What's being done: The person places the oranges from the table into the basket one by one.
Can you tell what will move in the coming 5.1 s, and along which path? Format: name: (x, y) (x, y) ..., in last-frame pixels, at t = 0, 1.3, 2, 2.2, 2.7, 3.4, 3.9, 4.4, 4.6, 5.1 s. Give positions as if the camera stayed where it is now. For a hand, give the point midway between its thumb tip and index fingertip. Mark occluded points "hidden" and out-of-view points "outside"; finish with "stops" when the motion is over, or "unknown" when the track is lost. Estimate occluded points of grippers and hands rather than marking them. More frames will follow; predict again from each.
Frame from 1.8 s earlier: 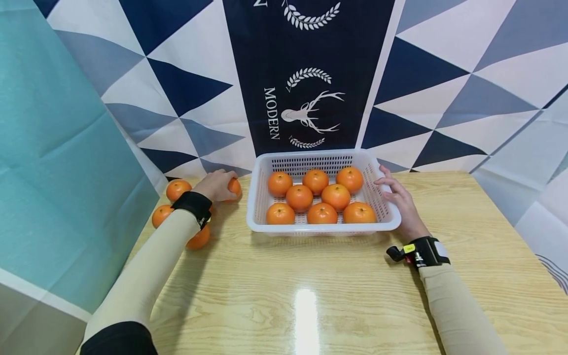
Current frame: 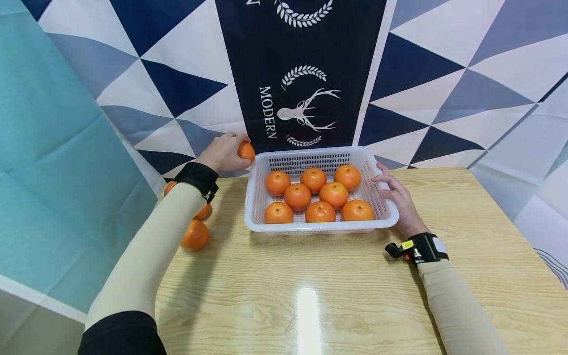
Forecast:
orange: (243, 154) (313, 156) (330, 160) (332, 162) (333, 168) stops
left hand: (259, 152) (332, 154) (349, 159) (351, 162) (353, 166) (351, 163) (346, 155) (336, 151) (321, 151) (279, 153)

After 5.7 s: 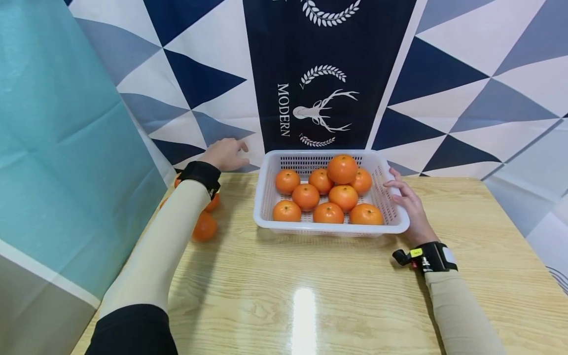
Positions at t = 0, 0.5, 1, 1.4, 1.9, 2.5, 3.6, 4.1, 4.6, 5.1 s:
orange: (185, 182) (185, 182) (185, 182) (185, 182) (185, 182) (185, 182) (189, 183) (189, 183) (189, 180) (187, 170)
left hand: (256, 156) (234, 161) (218, 164) (208, 165) (209, 169) (210, 175) (205, 180) (206, 180) (205, 177) (203, 167)

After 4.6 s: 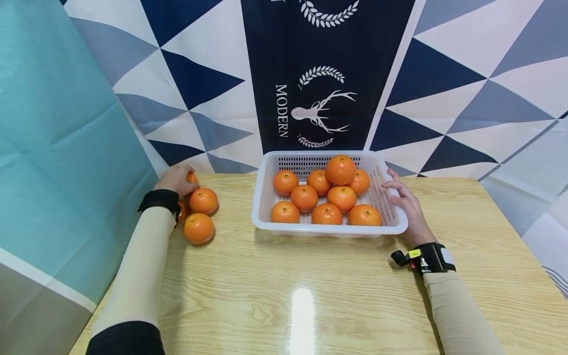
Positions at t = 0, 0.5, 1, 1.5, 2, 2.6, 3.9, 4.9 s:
orange: (186, 181) (185, 171) (185, 166) (205, 165) (224, 163) (247, 158) (292, 158) (303, 165)
left hand: (203, 178) (201, 168) (201, 163) (221, 161) (242, 160) (264, 156) (309, 155) (321, 161)

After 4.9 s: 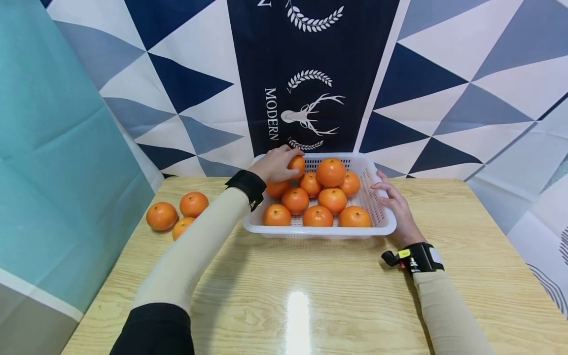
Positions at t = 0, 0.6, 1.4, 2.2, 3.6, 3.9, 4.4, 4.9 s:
left hand: (311, 163) (313, 167) (312, 163) (301, 152) (245, 160) (229, 165) (219, 170) (221, 183)

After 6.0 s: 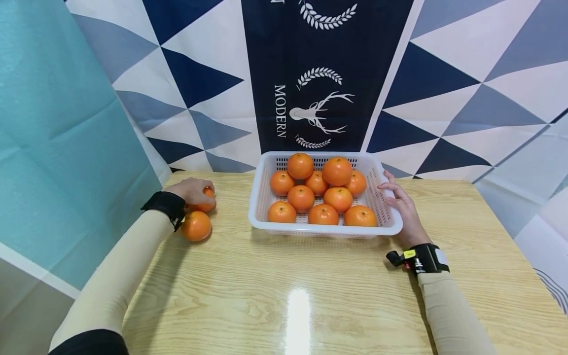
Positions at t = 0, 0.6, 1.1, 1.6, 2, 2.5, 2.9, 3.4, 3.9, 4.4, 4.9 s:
orange: (202, 199) (202, 198) (202, 190) (198, 176) (202, 173) (222, 173) (243, 172) (259, 176) (276, 176) (298, 179) (322, 182)
left hand: (221, 199) (221, 199) (222, 188) (218, 175) (222, 171) (242, 171) (262, 172) (279, 178) (295, 176) (317, 183) (340, 188)

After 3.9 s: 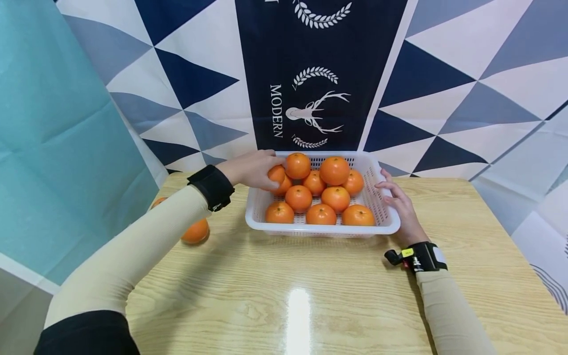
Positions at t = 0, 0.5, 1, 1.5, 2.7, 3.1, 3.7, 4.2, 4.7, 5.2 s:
orange: (272, 177) (295, 179) (319, 182) (322, 190) stops
left hand: (292, 176) (315, 183) (337, 187) (343, 193) (343, 193) (342, 185) (336, 187) (315, 186) (283, 184) (241, 178)

